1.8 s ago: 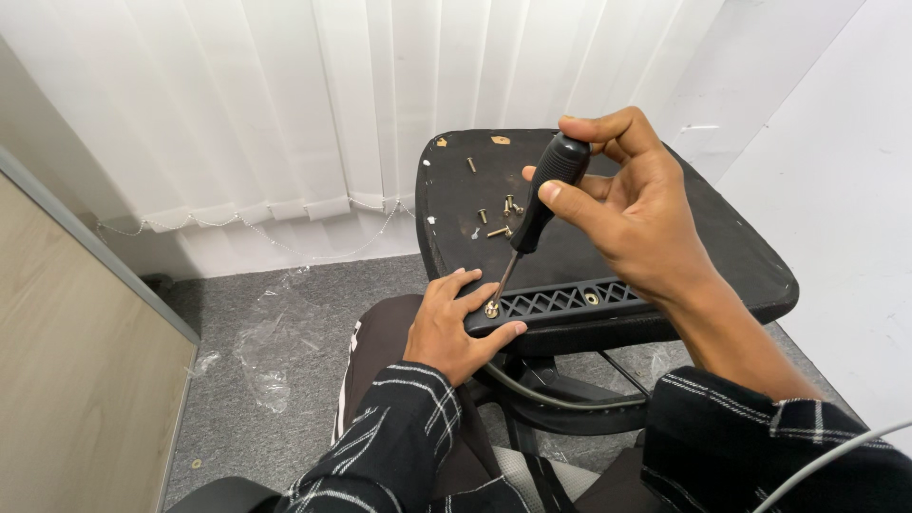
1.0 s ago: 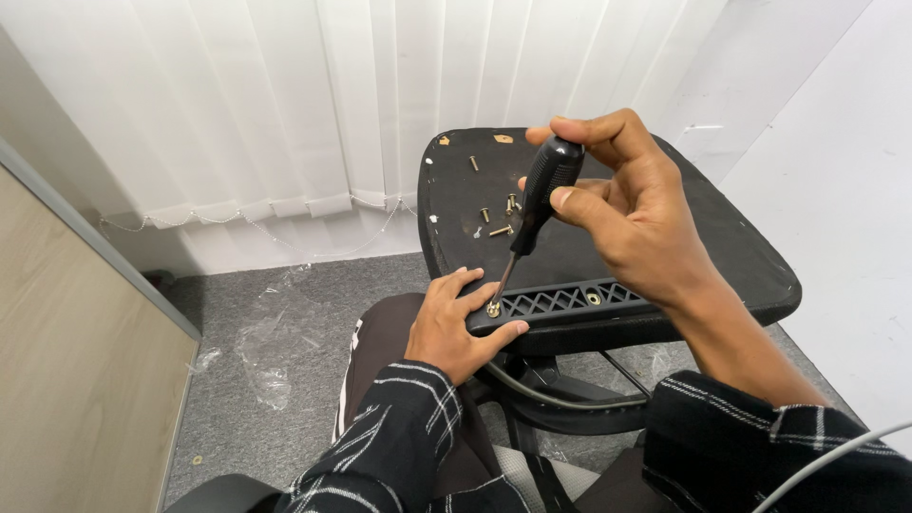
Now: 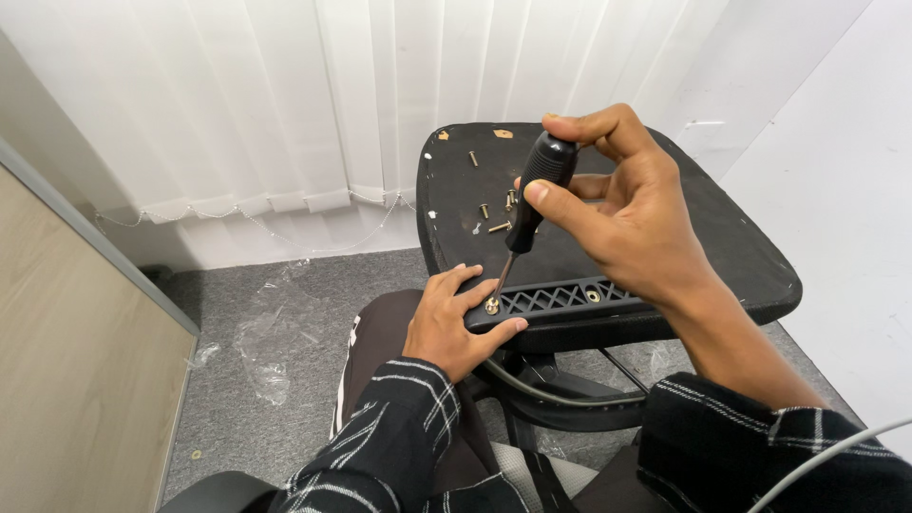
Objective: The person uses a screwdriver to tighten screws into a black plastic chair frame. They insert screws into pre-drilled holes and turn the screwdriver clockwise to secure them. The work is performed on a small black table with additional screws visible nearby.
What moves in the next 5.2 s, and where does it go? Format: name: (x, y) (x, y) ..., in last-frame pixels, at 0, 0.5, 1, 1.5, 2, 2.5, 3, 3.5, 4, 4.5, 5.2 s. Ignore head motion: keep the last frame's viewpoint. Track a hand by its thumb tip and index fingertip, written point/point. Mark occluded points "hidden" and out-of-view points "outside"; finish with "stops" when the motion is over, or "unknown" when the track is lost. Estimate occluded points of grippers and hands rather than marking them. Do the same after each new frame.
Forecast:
right hand: (542, 190)/(551, 138) (541, 189)/(552, 141) (539, 195)/(549, 140) (543, 195)/(558, 138) (552, 195)/(568, 132) (553, 195)/(562, 134) (553, 193)/(550, 135) stops

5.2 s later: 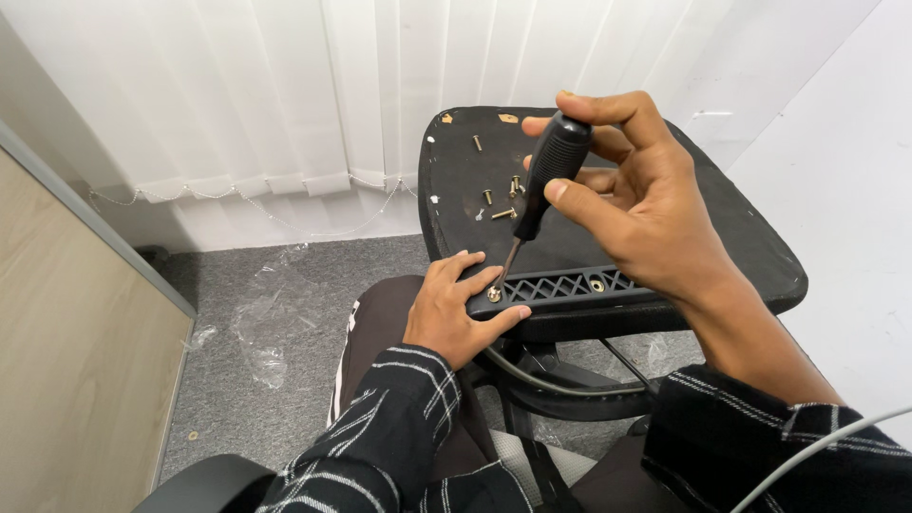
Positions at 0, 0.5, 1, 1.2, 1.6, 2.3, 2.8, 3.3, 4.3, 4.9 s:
right hand: (558, 185)/(564, 112) (571, 185)/(572, 117) (552, 185)/(558, 102) (557, 189)/(561, 111) (560, 189)/(563, 106) (542, 189)/(543, 116) (521, 194)/(544, 123) (547, 183)/(556, 108) (527, 177)/(567, 105) (536, 175)/(572, 105)

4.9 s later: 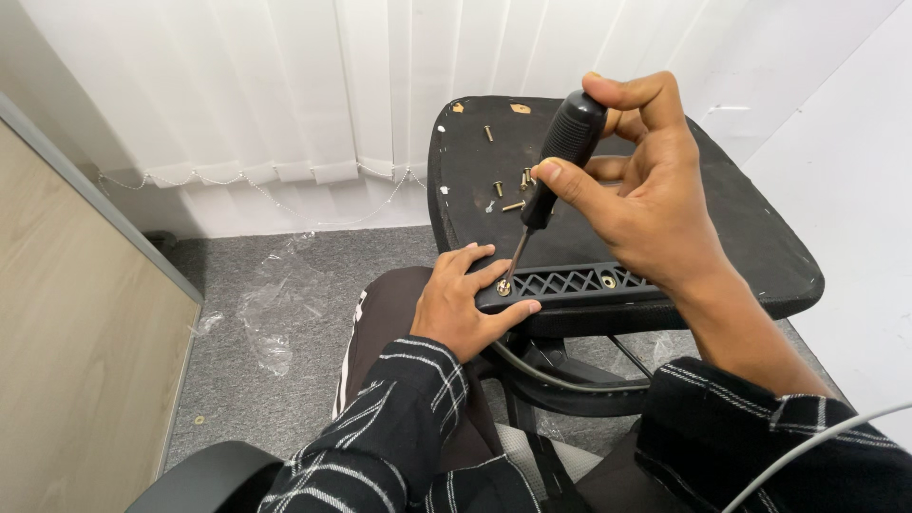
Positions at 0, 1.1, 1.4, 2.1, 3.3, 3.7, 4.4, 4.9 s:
right hand: (551, 166)/(591, 93) (571, 169)/(594, 101) (545, 173)/(578, 103) (557, 175)/(573, 108) (538, 177)/(570, 105) (579, 165)/(591, 99) (583, 166)/(596, 105) (587, 163)/(606, 100)

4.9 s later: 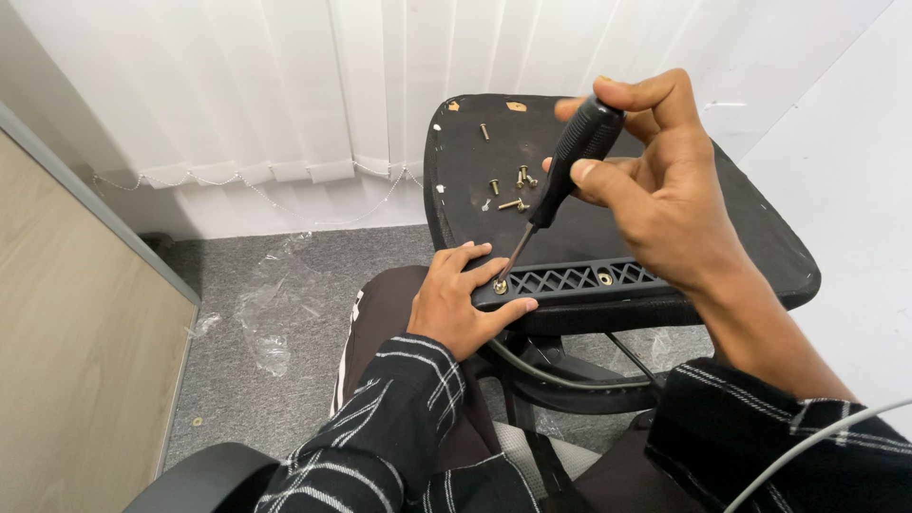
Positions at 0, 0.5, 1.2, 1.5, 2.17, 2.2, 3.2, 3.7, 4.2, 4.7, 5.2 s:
black-handled screwdriver: (561, 178) (559, 180) (558, 178) (544, 180) (548, 182) (548, 183) (554, 181) (546, 180) stops
right hand: (584, 160)/(603, 97) (559, 160)/(590, 103) (557, 158)/(584, 93) (567, 169)/(566, 97) (579, 164)/(582, 98) (575, 161)/(580, 94) (578, 166)/(598, 104) (559, 173)/(589, 120) (581, 167)/(592, 110) (548, 171)/(567, 110) (542, 168)/(579, 110)

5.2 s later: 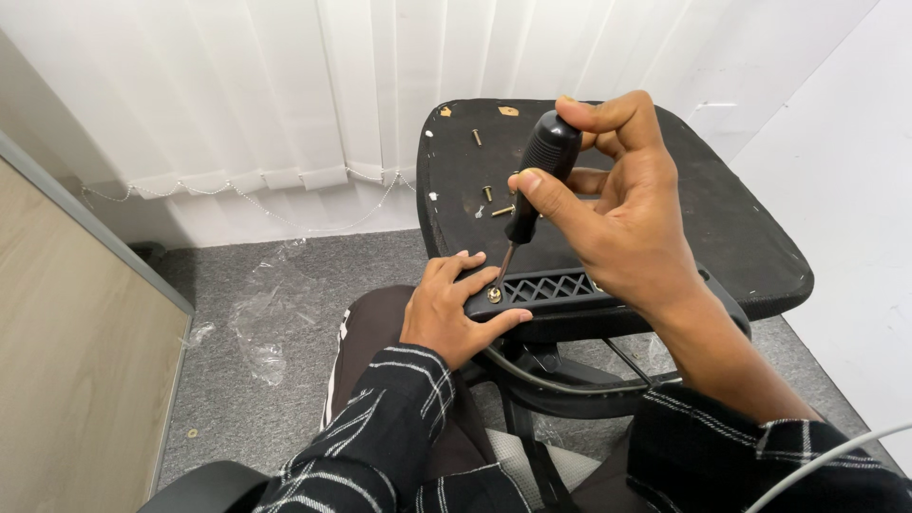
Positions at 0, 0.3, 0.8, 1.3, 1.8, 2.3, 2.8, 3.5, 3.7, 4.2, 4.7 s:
black-handled screwdriver: (532, 191) (529, 190) (528, 192) (525, 191) (541, 187) (551, 193) (544, 195) stops
right hand: (529, 177)/(564, 119) (520, 173)/(558, 115) (530, 171)/(555, 112) (530, 172)/(551, 115) (569, 170)/(575, 115) (581, 173)/(594, 124) (545, 177)/(576, 128) (543, 173)/(566, 104) (562, 177)/(565, 116) (534, 180)/(549, 112) (537, 174)/(556, 105)

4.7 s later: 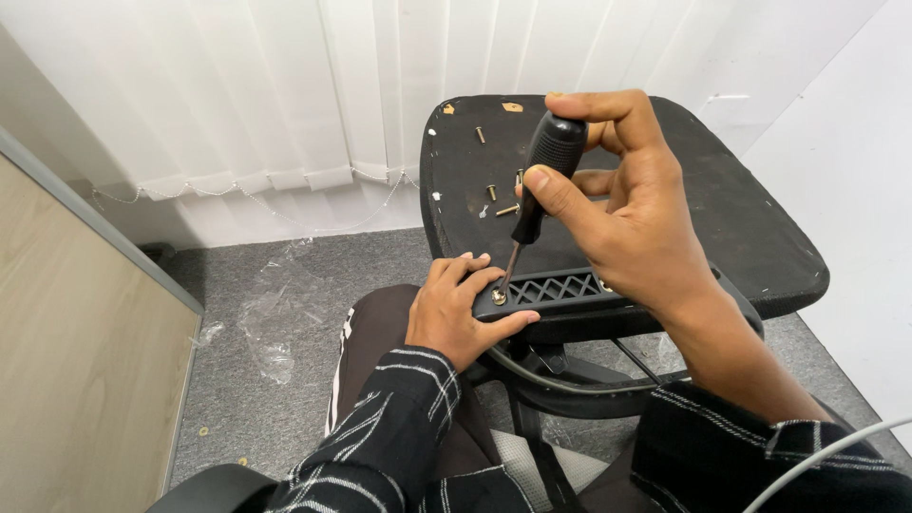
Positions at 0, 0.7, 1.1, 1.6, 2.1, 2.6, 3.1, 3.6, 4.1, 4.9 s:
right hand: (535, 171)/(554, 101) (534, 171)/(552, 100) (564, 168)/(564, 97) (575, 180)/(577, 111) (539, 174)/(565, 114) (534, 176)/(557, 114) (527, 181)/(548, 112) (543, 184)/(542, 112) (546, 178)/(558, 100) (551, 183)/(569, 108)

